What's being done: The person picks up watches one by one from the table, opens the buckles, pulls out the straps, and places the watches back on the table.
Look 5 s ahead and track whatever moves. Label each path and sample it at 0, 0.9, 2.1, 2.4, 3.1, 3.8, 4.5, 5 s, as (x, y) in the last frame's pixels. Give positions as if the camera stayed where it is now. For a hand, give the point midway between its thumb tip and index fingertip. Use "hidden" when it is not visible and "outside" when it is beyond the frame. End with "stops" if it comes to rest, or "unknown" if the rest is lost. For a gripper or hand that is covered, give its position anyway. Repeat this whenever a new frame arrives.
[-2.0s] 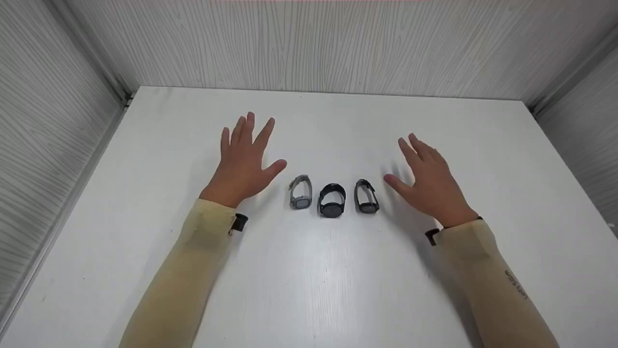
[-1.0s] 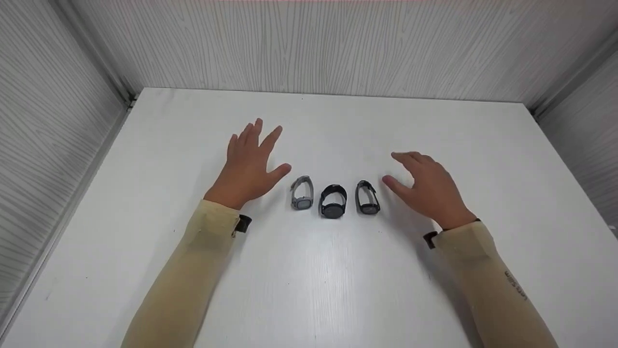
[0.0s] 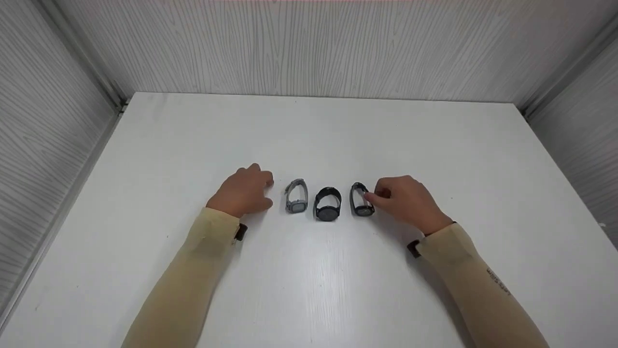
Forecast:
slim black wristwatch: (361, 200) (366, 202) (370, 188) (366, 168) (338, 176) (335, 187) (336, 196) (333, 190)
left hand: (264, 189) (265, 188) (289, 155) (298, 155) (323, 161) (329, 171) (330, 180) (326, 177)
right hand: (367, 197) (373, 205) (374, 187) (369, 165) (338, 170) (331, 179) (333, 185) (328, 181)

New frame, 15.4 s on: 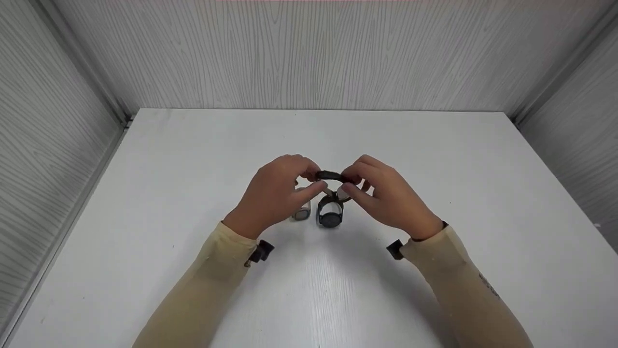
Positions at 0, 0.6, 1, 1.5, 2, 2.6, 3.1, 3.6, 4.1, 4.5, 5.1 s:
slim black wristwatch: (336, 185) (333, 194) (337, 196) (335, 194) (340, 197) (338, 202) (343, 184) (347, 181) (343, 177) (346, 178) (351, 177)
left hand: (317, 177) (327, 184) (329, 182) (332, 180) (336, 182) (335, 191) (336, 174) (335, 168) (330, 162) (336, 166) (341, 165)
right hand: (337, 182) (333, 187) (337, 186) (336, 183) (342, 186) (339, 192) (342, 174) (343, 167) (338, 164) (344, 167) (341, 169)

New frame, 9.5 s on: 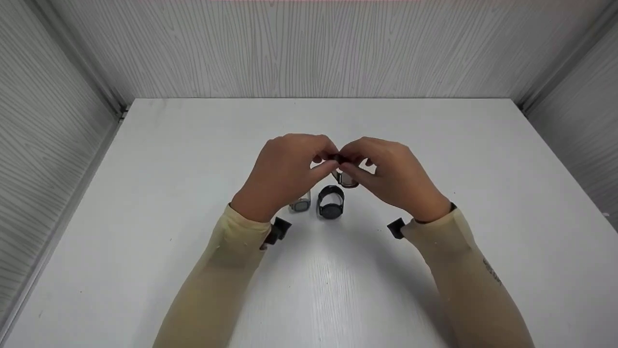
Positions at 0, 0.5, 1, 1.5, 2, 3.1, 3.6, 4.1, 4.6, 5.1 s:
left hand: (332, 157) (332, 154) (337, 150) (334, 157) (337, 158) (337, 156) (339, 148) (334, 148) (335, 153) (333, 141)

